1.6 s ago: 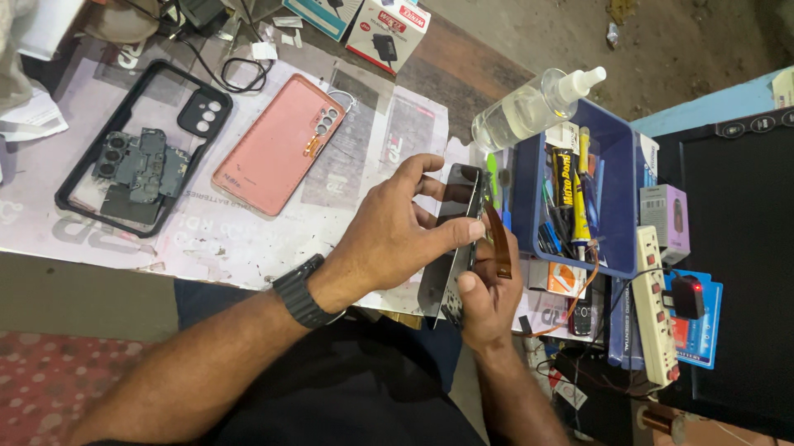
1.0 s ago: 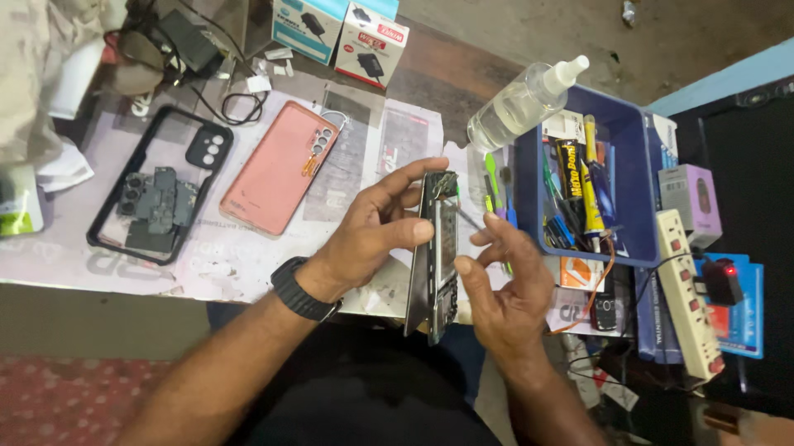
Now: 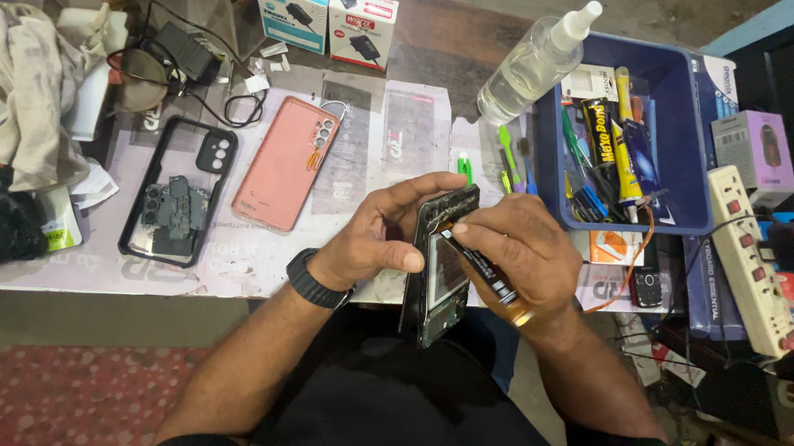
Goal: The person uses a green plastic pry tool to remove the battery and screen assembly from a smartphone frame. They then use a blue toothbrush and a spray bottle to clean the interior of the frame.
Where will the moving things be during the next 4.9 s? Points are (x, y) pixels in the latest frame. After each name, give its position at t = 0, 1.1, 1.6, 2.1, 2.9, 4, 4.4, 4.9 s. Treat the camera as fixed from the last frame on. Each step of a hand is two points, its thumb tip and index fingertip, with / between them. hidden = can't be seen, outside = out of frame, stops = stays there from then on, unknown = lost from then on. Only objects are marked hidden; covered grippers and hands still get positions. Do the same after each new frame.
smartphone frame with battery: (444, 266) (443, 275) (442, 247) (458, 238) (471, 236) (485, 265) (472, 257) (489, 269)
phone screen assembly with flex cable: (412, 275) (411, 286) hidden hidden hidden hidden hidden (453, 280)
left hand: (417, 264)/(458, 178) (415, 272)/(454, 187) (412, 260)/(435, 162) (428, 251)/(444, 158) (441, 252)/(455, 159) (455, 273)/(488, 182) (449, 228)/(489, 170) (472, 249)/(503, 190)
right hand: (453, 245)/(462, 226) (449, 248)/(451, 231) (412, 300)/(470, 212) (438, 277)/(491, 207) (449, 275)/(516, 212) (440, 309)/(533, 245) (533, 275)/(541, 227) (517, 225)/(535, 204)

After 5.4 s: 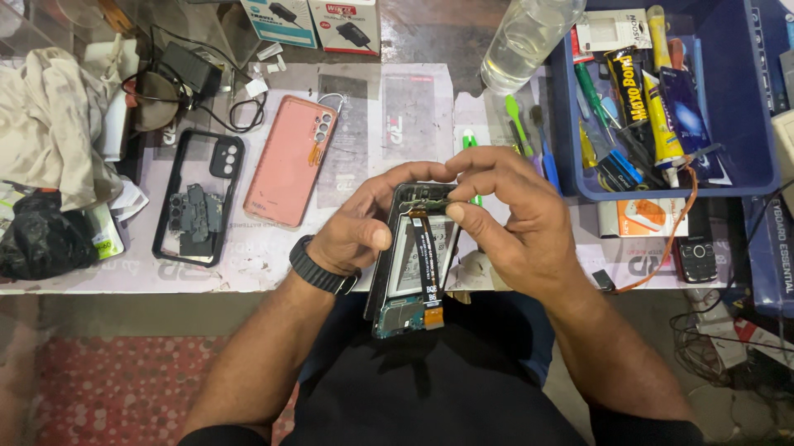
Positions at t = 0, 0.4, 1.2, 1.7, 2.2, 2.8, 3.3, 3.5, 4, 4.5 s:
smartphone frame with battery: (416, 258) (412, 261) (403, 249) (410, 244) (408, 249) (387, 257) (422, 277) (436, 263) (447, 191) (383, 177)
left hand: (384, 240)/(449, 172) (382, 234)/(449, 174) (369, 209)/(453, 159) (378, 203)/(457, 161) (379, 203)/(464, 164) (356, 214)/(447, 168) (408, 226)/(472, 208) (425, 205)/(476, 208) (376, 220)/(429, 173) (398, 205)/(391, 167)
right hand: (451, 213)/(456, 198) (454, 213)/(451, 207) (463, 203)/(460, 184) (464, 196)/(459, 182) (463, 192)/(456, 181) (439, 211)/(441, 172) (459, 252)/(455, 194) (478, 233)/(478, 182) (504, 202)/(527, 145) (524, 218)/(539, 178)

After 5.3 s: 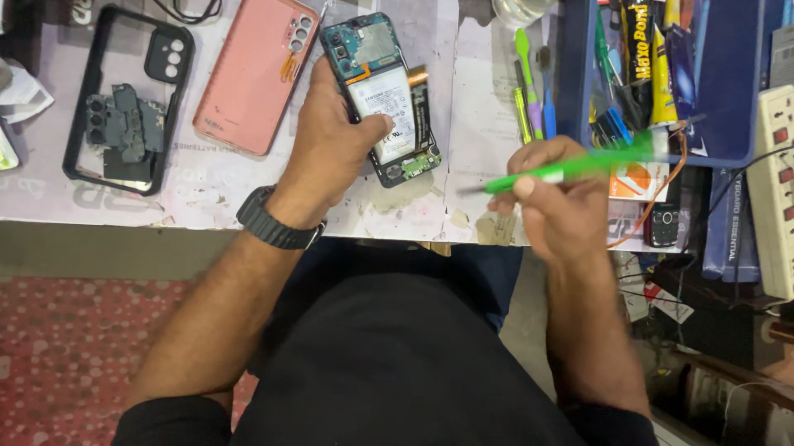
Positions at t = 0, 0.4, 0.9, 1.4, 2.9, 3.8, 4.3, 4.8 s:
smartphone frame with battery: (380, 102) (405, 114) (400, 100) (410, 76) (396, 42) stops
green pry tool with metal blade: (564, 170) (507, 248) (485, 229) (483, 201) (445, 159) (464, 149) (441, 160) (438, 163)
left hand: (388, 119)/(364, 49) (400, 131)/(367, 48) (402, 147)/(411, 111) (406, 149)/(416, 83) (388, 109)/(396, 48) stops
right hand: (522, 182)/(525, 162) (463, 220)/(473, 213) (453, 208)/(452, 200) (447, 189)/(450, 177) (424, 158)/(417, 140) (425, 144)/(431, 128) (419, 154)/(414, 138) (417, 153)/(414, 141)

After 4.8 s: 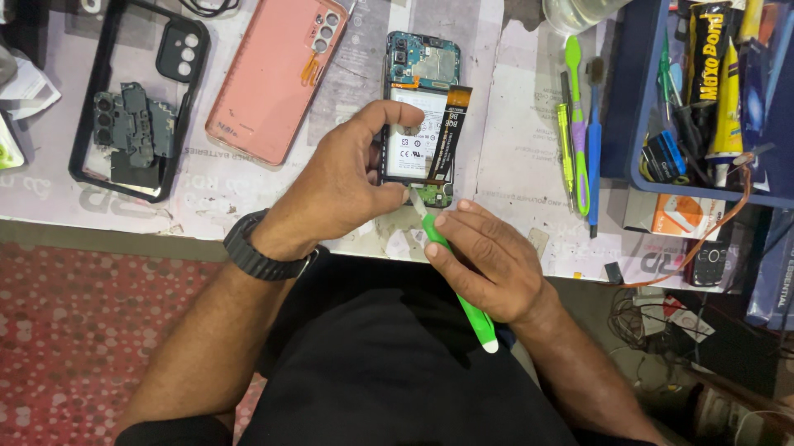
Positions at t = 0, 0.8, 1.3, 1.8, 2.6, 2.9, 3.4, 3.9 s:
green pry tool with metal blade: (457, 278) (484, 275) (501, 263) (463, 277) (451, 280) (470, 276) (523, 244) (515, 219)
right hand: (433, 247)/(430, 242) (448, 247)/(450, 240) (448, 236)/(459, 229) (436, 252)/(432, 241) (427, 252)/(426, 247) (444, 250)/(444, 243) (463, 229)/(476, 213) (462, 214)/(474, 196)

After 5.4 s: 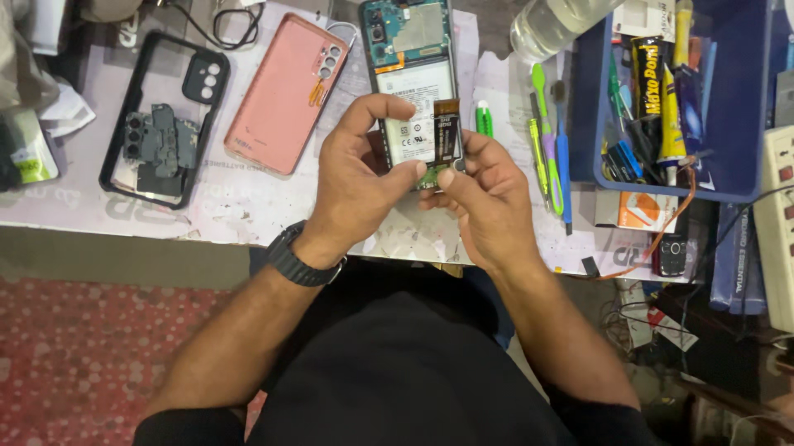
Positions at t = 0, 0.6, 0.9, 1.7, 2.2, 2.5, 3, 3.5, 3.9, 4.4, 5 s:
smartphone frame with battery: (414, 93) (427, 118) (428, 136) (430, 165) (439, 160) (449, 168) (457, 176) (465, 179) (481, 182) (492, 183) (515, 170)
phone screen assembly with flex cable: hidden hidden hidden hidden hidden hidden (435, 199) (431, 181) (426, 169) (414, 164) (420, 157)
left hand: (422, 166)/(411, 112) (404, 142)/(394, 66) (390, 156)/(436, 99) (416, 198)/(425, 115) (431, 201)/(436, 126) (438, 214)/(441, 128) (446, 226)/(438, 129) (441, 221)/(435, 134) (435, 210)/(432, 134) (422, 200)/(424, 132) (433, 196)/(425, 124)
right hand: (444, 174)/(443, 134) (479, 189)/(463, 150) (490, 205)/(464, 167) (423, 162)/(453, 40) (414, 144)/(432, 40) (434, 160)/(441, 59) (452, 171)/(454, 114) (454, 167)/(457, 113) (465, 180)/(473, 106) (471, 178)/(491, 92) (500, 168)/(524, 45)

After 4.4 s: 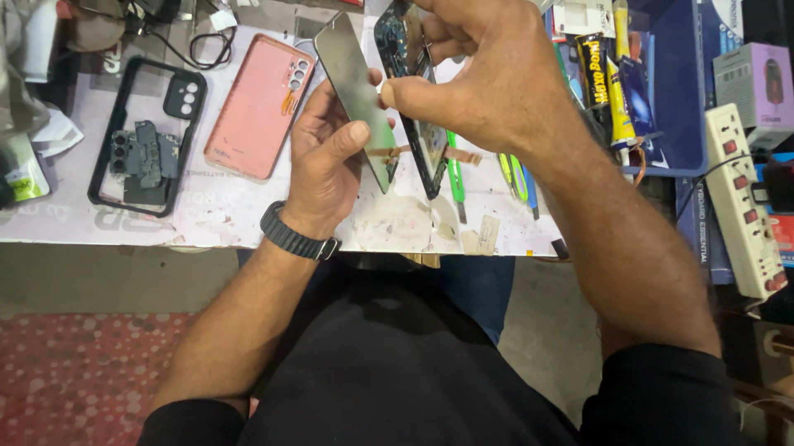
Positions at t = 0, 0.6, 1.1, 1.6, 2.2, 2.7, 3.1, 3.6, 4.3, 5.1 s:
smartphone frame with battery: (413, 97) (432, 86) (443, 79) (478, 84) (460, 77) (434, 77) (429, 75) (449, 67) (510, 70) (396, 86)
phone screen assembly with flex cable: (356, 102) (362, 97) (352, 91) (354, 94) (350, 93) (321, 101) (305, 92) (301, 83) (306, 87) (254, 99)
left hand: (364, 129)/(365, 76) (375, 127)/(366, 72) (368, 122)/(349, 56) (366, 121)/(356, 66) (379, 138)/(347, 74) (362, 157)/(307, 78) (334, 138)/(302, 71) (321, 123)/(300, 56) (258, 67)/(317, 42) (218, 88)/(271, 69)
right hand: (394, 93)/(399, 16) (419, 85)/outside (432, 76)/outside (465, 68)/outside (446, 67)/outside (423, 68)/outside (427, 77)/outside (450, 69)/outside (528, 65)/outside (412, 66)/outside

